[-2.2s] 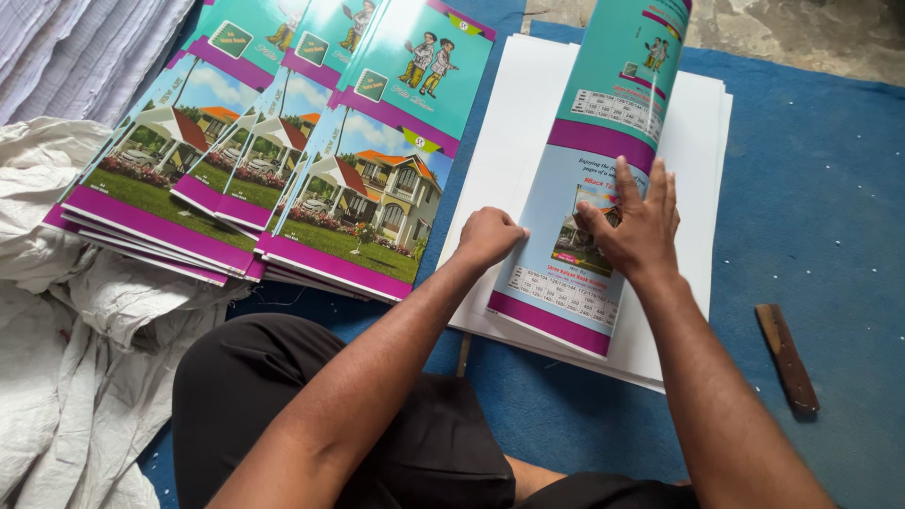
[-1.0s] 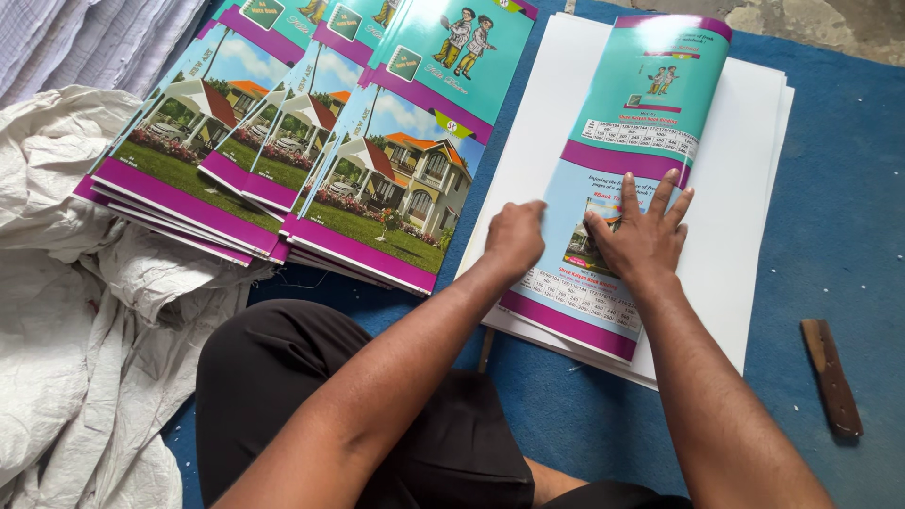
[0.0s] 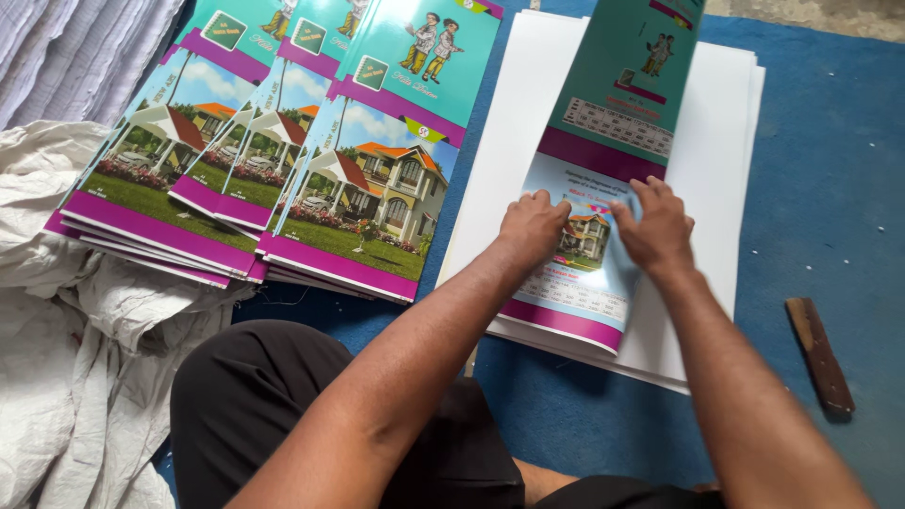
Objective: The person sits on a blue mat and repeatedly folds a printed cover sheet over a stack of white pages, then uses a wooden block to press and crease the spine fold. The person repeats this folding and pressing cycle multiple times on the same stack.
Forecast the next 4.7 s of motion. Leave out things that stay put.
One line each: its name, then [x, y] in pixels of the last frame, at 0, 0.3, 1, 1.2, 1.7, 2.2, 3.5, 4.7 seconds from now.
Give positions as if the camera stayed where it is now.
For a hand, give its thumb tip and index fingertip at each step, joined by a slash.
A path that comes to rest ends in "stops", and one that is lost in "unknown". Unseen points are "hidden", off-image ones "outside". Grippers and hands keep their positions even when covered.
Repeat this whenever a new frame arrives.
printed cover sheet: [601, 173] [591, 169] [586, 168] [586, 171] [586, 168] [584, 177] [585, 172] [575, 176]
dark wooden block: [819, 355] [795, 322] [744, 253] [662, 235] [644, 178] [659, 100] [650, 136] [610, 342]
right hand: [611, 203]/[634, 179] [742, 260]/[743, 234] [747, 271]/[740, 256] [672, 251]/[648, 218] [659, 202]/[635, 169] [671, 128]/[664, 90] [654, 156]/[642, 128] [626, 325]/[590, 318]

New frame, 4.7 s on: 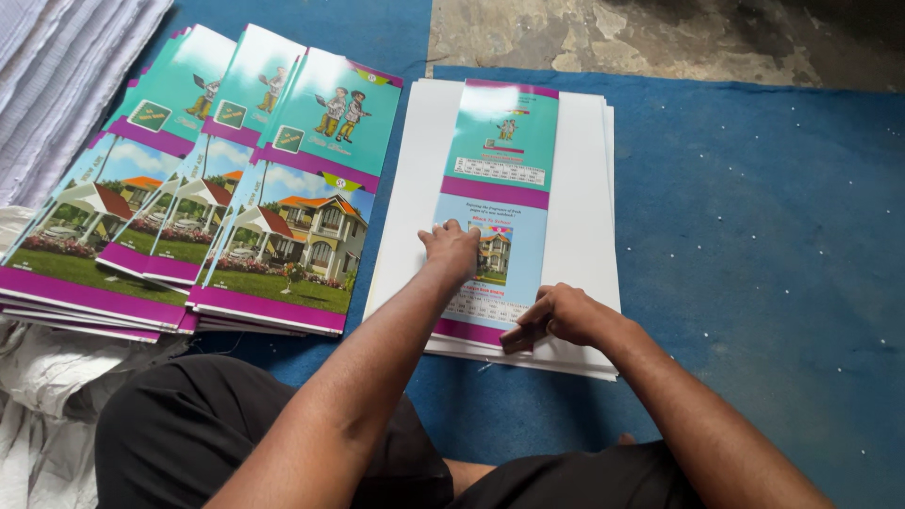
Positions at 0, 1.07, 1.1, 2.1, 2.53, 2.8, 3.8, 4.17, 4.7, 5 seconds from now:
printed cover sheet: [495, 201] [485, 193] [485, 193] [411, 161] [339, 168] [319, 179] [324, 172] stops
dark wooden block: [527, 334] [706, 346] stops
left hand: [468, 261]/[473, 236] [532, 272]/[510, 247] [530, 269]/[511, 251] [373, 183]/[359, 193] [265, 194]/[271, 194] [240, 215]/[241, 198] [387, 275]/[387, 265] [393, 277]/[389, 265] [396, 258]/[384, 274] [399, 257]/[391, 268]
right hand: [549, 323]/[518, 322] [688, 323]/[690, 302] [687, 320]/[692, 298] [598, 308]/[629, 303] [588, 307]/[629, 308] [585, 309]/[628, 309] [602, 287]/[628, 289] [611, 284]/[629, 288] [633, 265]/[648, 255] [622, 274]/[639, 259]

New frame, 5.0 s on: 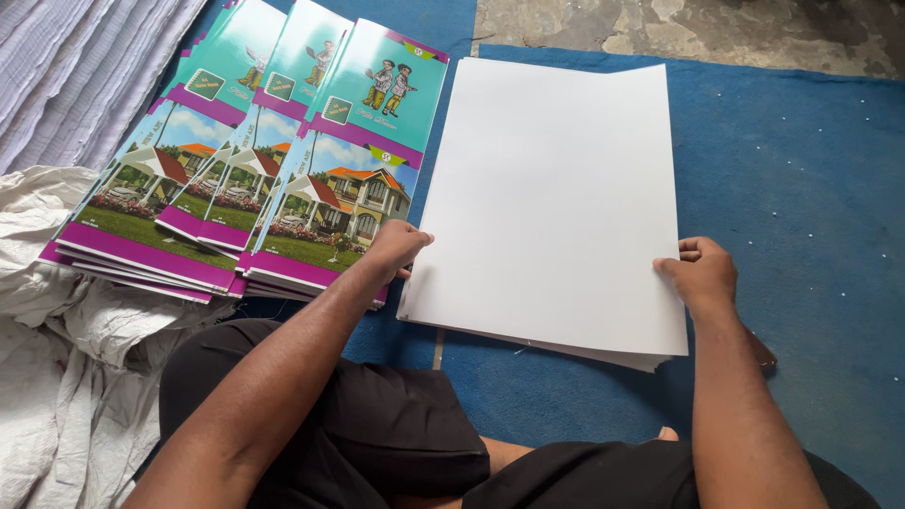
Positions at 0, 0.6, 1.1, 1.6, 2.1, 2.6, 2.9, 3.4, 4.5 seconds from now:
printed cover sheet: [549, 202] [553, 199] [577, 208] [589, 194] [571, 178] [561, 171] [564, 178] stops
left hand: [433, 236]/[423, 247] [435, 234]/[423, 221] [481, 247]/[469, 225] [484, 246]/[472, 236] [509, 233]/[479, 241] [503, 249]/[479, 225] [499, 247]/[478, 230] [480, 238]/[478, 230] [504, 254]/[505, 242]
right hand: [658, 263]/[677, 249] [679, 255]/[690, 240] [660, 218]/[685, 200] [590, 219]/[588, 190] [534, 229]/[534, 205] [546, 215]/[574, 172] [543, 220]/[577, 178] [538, 223]/[570, 181] [540, 219]/[565, 189]

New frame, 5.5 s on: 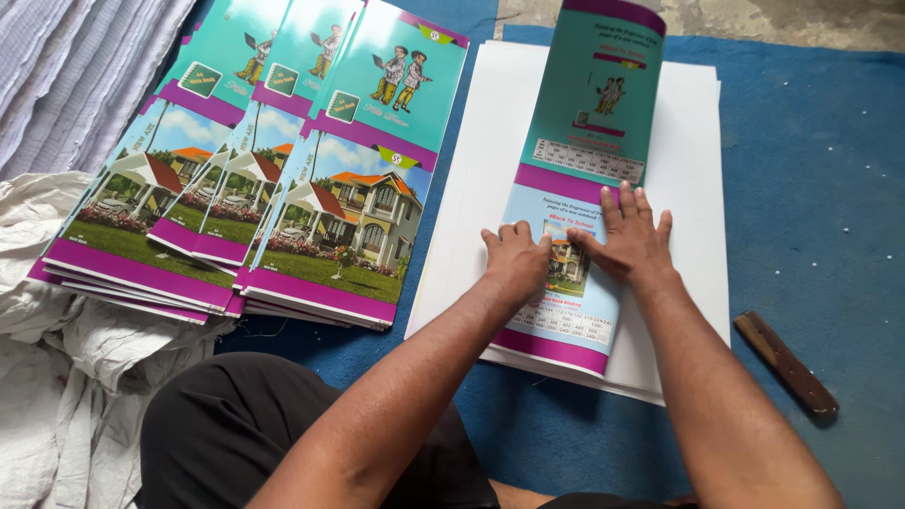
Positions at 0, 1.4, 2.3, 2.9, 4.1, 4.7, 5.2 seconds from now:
dark wooden block: [785, 363] [745, 285] [631, 210] [650, 123] [639, 123] [627, 202] [616, 288]
left hand: [526, 294]/[544, 237] [525, 304]/[540, 242] [545, 268]/[560, 242] [542, 272]/[558, 238] [537, 265]/[554, 234] [527, 268]/[540, 230] [529, 275]/[525, 228]
right hand: [571, 232]/[608, 190] [747, 300]/[740, 283] [644, 228]/[627, 197] [662, 147]/[660, 114] [652, 146]/[643, 117] [639, 214]/[620, 188] [627, 282]/[602, 262]

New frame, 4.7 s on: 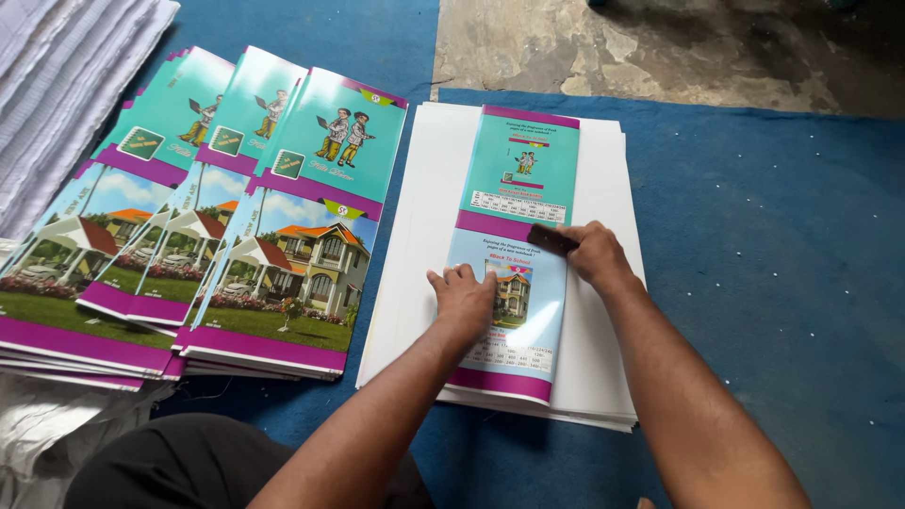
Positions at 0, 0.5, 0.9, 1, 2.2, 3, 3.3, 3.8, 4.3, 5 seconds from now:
printed cover sheet: [512, 240] [516, 235] [515, 233] [514, 235] [512, 237] [502, 192] [438, 215] [341, 201] [317, 210] [330, 204]
printed cover sheet: hidden hidden hidden hidden hidden [550, 340] [550, 340] [550, 340] [527, 315] [528, 296]
dark wooden block: [560, 242] [552, 307] [544, 360] [545, 377] [713, 343] [746, 369] stops
left hand: [479, 307]/[489, 271] [482, 314]/[475, 269] [481, 333]/[476, 277] [483, 338]/[474, 276] [562, 355]/[528, 293] [503, 282]/[486, 292] [408, 260]/[406, 272] [245, 246]/[254, 268] [220, 284]/[218, 277] [405, 298]/[402, 299]
right hand: [577, 252]/[559, 228] [570, 315]/[547, 297] [568, 358]/[541, 353] [567, 369]/[545, 370] [719, 350]/[739, 348] [624, 345]/[663, 343] [626, 348]/[682, 337] [622, 348]/[667, 351] [651, 334]/[667, 333] [657, 314]/[667, 304]

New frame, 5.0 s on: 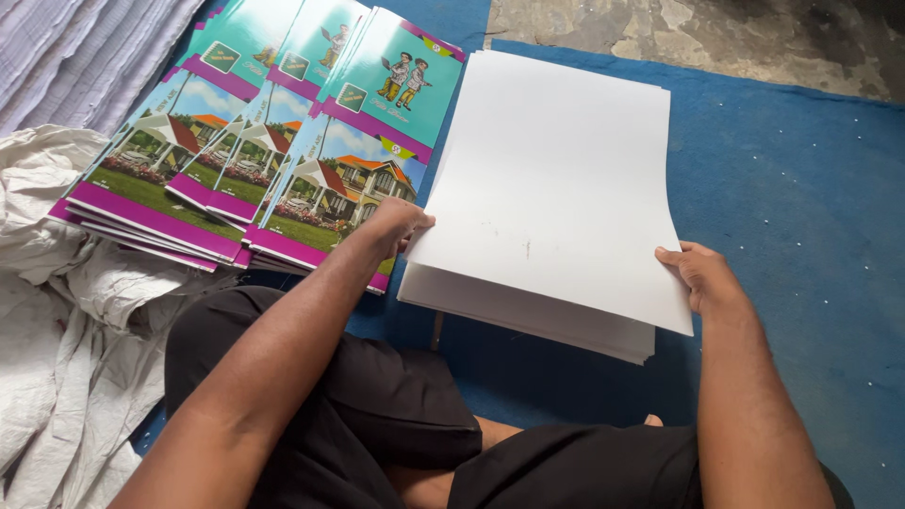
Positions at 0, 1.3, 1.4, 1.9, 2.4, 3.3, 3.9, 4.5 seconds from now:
printed cover sheet: [554, 187] [556, 164] [550, 161] [531, 139] [526, 135] [523, 140] [526, 140] [531, 133]
left hand: [435, 218]/[430, 221] [466, 241]/[456, 225] [462, 236]/[457, 223] [490, 201]/[477, 214] [490, 216]/[475, 218] [475, 216]/[459, 196] [484, 212]/[489, 210] [516, 212]/[518, 193]
right hand: [660, 250]/[670, 246] [561, 209]/[572, 170] [545, 212]/[557, 174] [502, 213]/[512, 181] [523, 188]/[558, 140] [513, 195]/[547, 150] [513, 195]/[545, 155] [532, 185]/[557, 155]

